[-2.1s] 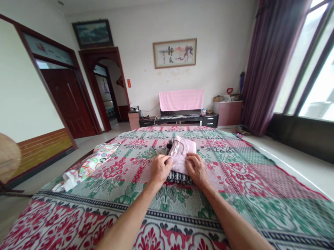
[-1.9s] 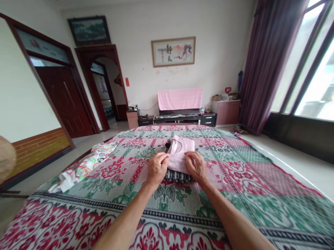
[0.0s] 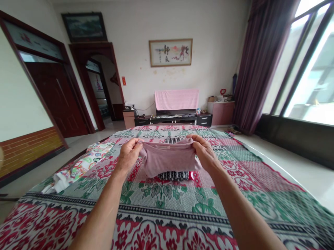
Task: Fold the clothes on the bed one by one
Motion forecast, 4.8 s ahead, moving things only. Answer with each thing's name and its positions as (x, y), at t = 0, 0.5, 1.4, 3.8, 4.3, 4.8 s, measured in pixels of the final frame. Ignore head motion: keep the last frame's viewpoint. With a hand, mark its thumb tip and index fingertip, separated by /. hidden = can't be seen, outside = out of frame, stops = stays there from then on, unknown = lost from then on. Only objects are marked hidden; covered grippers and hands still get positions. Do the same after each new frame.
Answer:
pale pink shirt: (168, 158) (166, 158) (166, 164) hidden (89, 157) (76, 160)
left hand: (143, 143)/(144, 141) (137, 143)/(139, 140) (171, 167)/(170, 154) unknown
right hand: (193, 143)/(186, 138) (191, 150)/(180, 147) (176, 152)/(170, 148) (177, 163)/(172, 162) stops

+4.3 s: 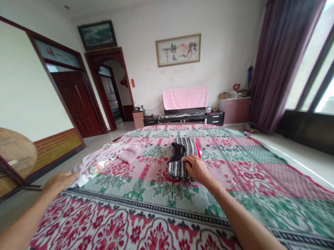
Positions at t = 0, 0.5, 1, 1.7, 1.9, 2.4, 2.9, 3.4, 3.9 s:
pale pink shirt: (104, 156) (94, 159) stops
black and white striped sweater: (182, 157) (182, 157) (183, 157) (182, 158) (179, 159) (179, 164) (178, 163) (181, 166) (183, 167)
right hand: (188, 163)/(182, 162) (188, 164)/(183, 164) (188, 163)/(184, 164) (195, 157)/(190, 153) (195, 156)/(191, 152) (188, 164)/(178, 161) (189, 156)/(183, 154) (189, 164)/(182, 166) (194, 160)/(192, 160)

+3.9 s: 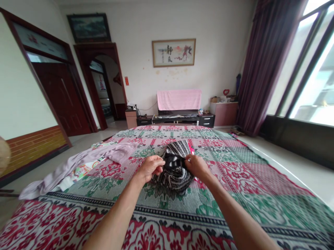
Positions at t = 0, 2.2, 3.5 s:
black and white striped sweater: (175, 167) (132, 164) (129, 184)
left hand: (165, 162)/(162, 163) (119, 119)/(116, 120) (126, 157)/(128, 159)

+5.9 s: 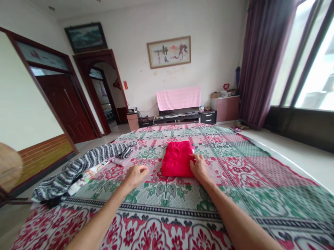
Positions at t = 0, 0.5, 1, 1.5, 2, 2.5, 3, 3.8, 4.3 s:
red garment: (177, 159) (179, 158) (174, 160) (174, 169) (171, 179) (170, 162) (158, 165) (168, 169) (129, 129)
left hand: (147, 170)/(149, 172) (166, 165)/(166, 163) unknown
right hand: (192, 161)/(190, 156) (194, 161)/(190, 157) (188, 161)/(185, 163) (183, 157)/(176, 156) (179, 165)/(176, 167) (195, 138)/(191, 136) (183, 176)/(179, 174) (182, 157)/(172, 143) (192, 164)/(187, 158)

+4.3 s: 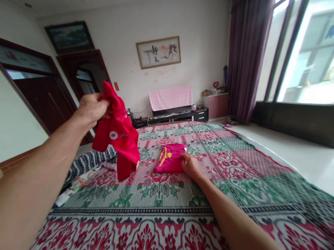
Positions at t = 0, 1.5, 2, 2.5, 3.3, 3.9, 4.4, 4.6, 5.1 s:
red garment: (117, 132) hidden (67, 177) (64, 185) stops
magenta shirt with yellow trim: (172, 159) (172, 159) (172, 159) (172, 159) (167, 159) (165, 163) (165, 164) (165, 163) (168, 164)
right hand: (184, 162)/(179, 157) (184, 162)/(179, 158) (184, 162)/(179, 159) (179, 161)/(178, 160) (184, 160)/(184, 153) (177, 155)/(177, 152) (177, 167)/(176, 157) (179, 163)/(177, 163) unknown

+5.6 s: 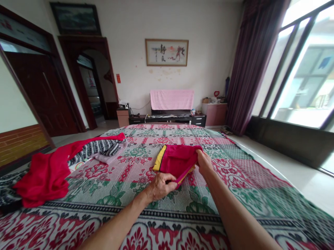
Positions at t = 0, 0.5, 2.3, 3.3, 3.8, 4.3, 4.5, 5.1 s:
magenta shirt with yellow trim: (177, 162) (165, 150) (146, 164) (145, 163) (111, 161) (76, 160) (61, 159) (61, 159)
left hand: (176, 185)/(179, 186) (141, 140)/(141, 139) (128, 142)/(130, 146) (137, 147)/(136, 147) unknown
right hand: (195, 150)/(195, 152) (189, 133)/(184, 134) (190, 157)/(187, 155) (189, 157)/(186, 156) (188, 157)/(186, 156) (189, 158)/(186, 156) (188, 158)/(186, 156) (185, 166)/(182, 165)

